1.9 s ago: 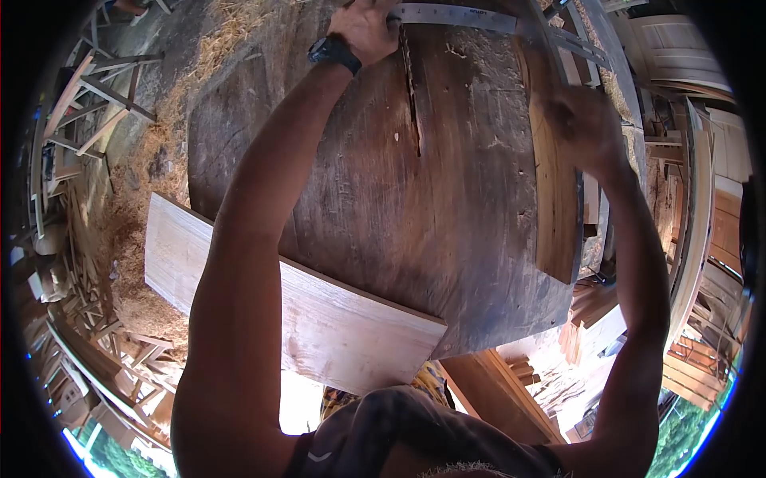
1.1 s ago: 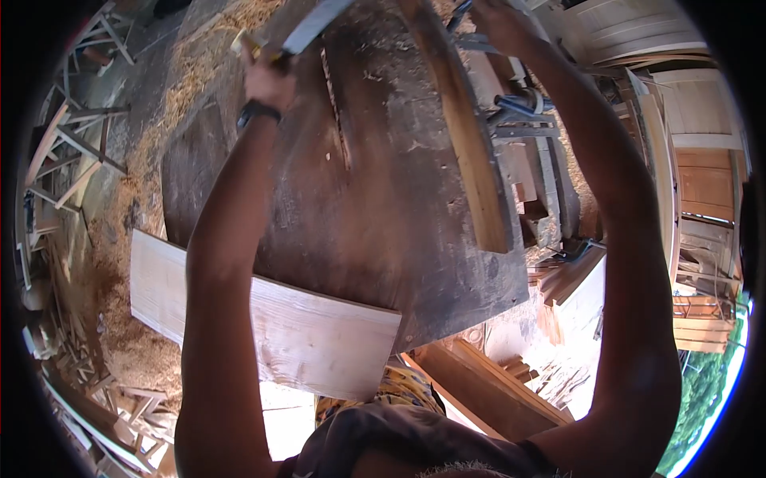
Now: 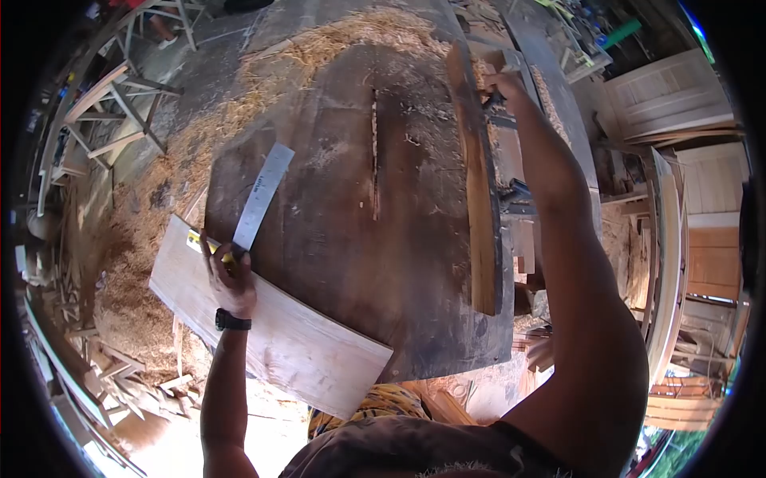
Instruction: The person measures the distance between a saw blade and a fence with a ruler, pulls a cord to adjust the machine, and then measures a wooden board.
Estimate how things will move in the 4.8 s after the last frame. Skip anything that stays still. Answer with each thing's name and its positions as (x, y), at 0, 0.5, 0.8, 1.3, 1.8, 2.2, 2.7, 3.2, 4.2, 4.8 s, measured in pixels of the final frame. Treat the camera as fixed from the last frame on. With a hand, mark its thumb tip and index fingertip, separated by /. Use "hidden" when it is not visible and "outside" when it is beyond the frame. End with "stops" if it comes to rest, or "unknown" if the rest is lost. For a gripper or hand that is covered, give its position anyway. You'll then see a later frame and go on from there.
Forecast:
steel try square with yellow-black handle: (253, 215) (241, 210) (244, 208) (239, 243) (459, 454) (482, 423) (563, 406) (573, 357) (578, 339) (561, 334)
left hand: (242, 255)/(230, 243) (237, 254)/(224, 242) (239, 253)/(227, 241) (260, 281)/(235, 255) outside (346, 432)/(348, 416) (385, 411)/(379, 402) (368, 380)/(363, 379) (363, 375)/(359, 373) (362, 375)/(358, 374)
right hand: (477, 79)/(481, 81) (484, 74)/(494, 84) (483, 70)/(497, 78) (401, 347)/(418, 316) (439, 464)/(453, 455) (475, 432)/(478, 427) (558, 412)/(560, 408) (578, 361)/(575, 349) (584, 344)/(584, 331) (563, 335)/(565, 320)

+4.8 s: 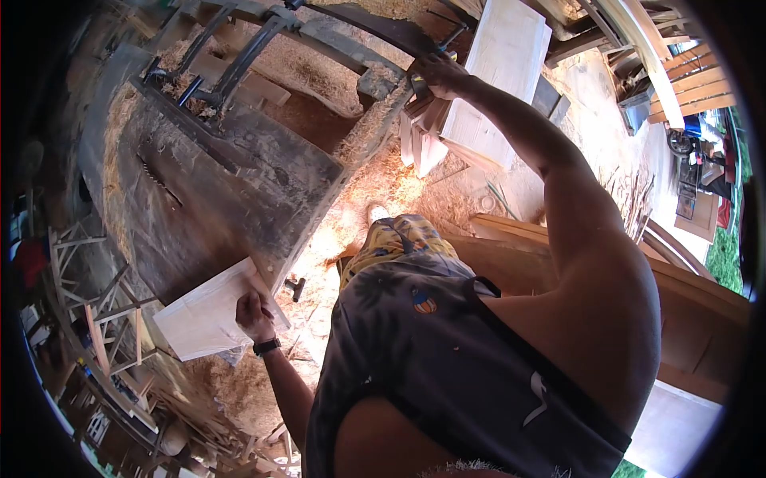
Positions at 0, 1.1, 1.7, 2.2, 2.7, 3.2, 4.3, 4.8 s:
wide pale wooden board: (218, 313) (218, 313) (218, 313) (217, 317) (194, 343) (189, 344) (206, 349) (208, 342)
left hand: (253, 292)/(255, 294) (254, 293)/(254, 294) (256, 297)/(254, 295) (295, 365)/(295, 363) (254, 375)/(257, 371) (254, 377)/(258, 372) (218, 377)/(191, 382) (211, 367)/(185, 369)
right hand: (428, 81)/(410, 69) (395, 155)/(388, 156) (375, 164)/(374, 168) (270, 320)/(269, 317) (248, 356)/(241, 357) (245, 356)/(235, 369) (273, 376)/(265, 378) (282, 377)/(272, 374)

